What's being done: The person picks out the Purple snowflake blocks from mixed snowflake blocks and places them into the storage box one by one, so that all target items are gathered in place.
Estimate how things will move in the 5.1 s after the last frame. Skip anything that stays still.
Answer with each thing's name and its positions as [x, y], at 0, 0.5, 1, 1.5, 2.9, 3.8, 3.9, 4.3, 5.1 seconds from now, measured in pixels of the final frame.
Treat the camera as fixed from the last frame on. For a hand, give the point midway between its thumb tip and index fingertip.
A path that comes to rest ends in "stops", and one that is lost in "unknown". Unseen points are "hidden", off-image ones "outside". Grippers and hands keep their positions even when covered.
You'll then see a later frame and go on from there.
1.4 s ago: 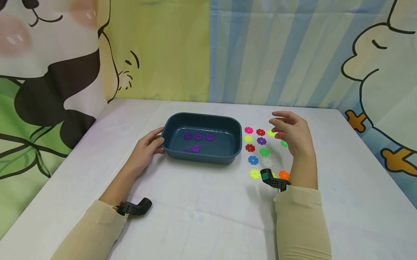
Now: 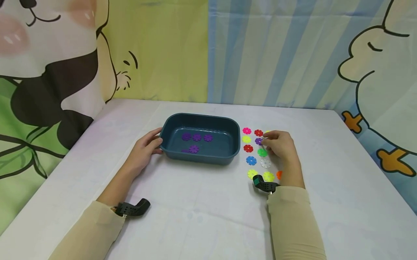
purple snowflake block: [259, 142] [259, 142] [260, 142] [260, 142] [264, 128] [264, 122] [264, 122] [261, 120] [252, 118]
right hand: [262, 139] [260, 142] [261, 142] [261, 142] [265, 126] [266, 121] [266, 120] [263, 118] [254, 116]

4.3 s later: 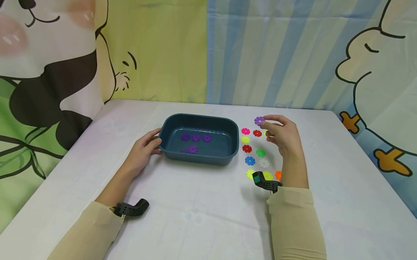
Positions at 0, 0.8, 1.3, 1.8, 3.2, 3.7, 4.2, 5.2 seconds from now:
purple snowflake block: [259, 121] [251, 119] [247, 119] [237, 119] [207, 132] [203, 138] [205, 147] [204, 149]
right hand: [262, 119] [252, 117] [249, 116] [239, 116] [205, 130] [204, 137] [204, 145] [202, 143]

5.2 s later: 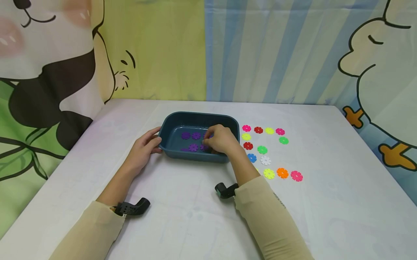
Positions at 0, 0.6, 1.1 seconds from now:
right hand: [202, 142] [206, 127] [217, 124]

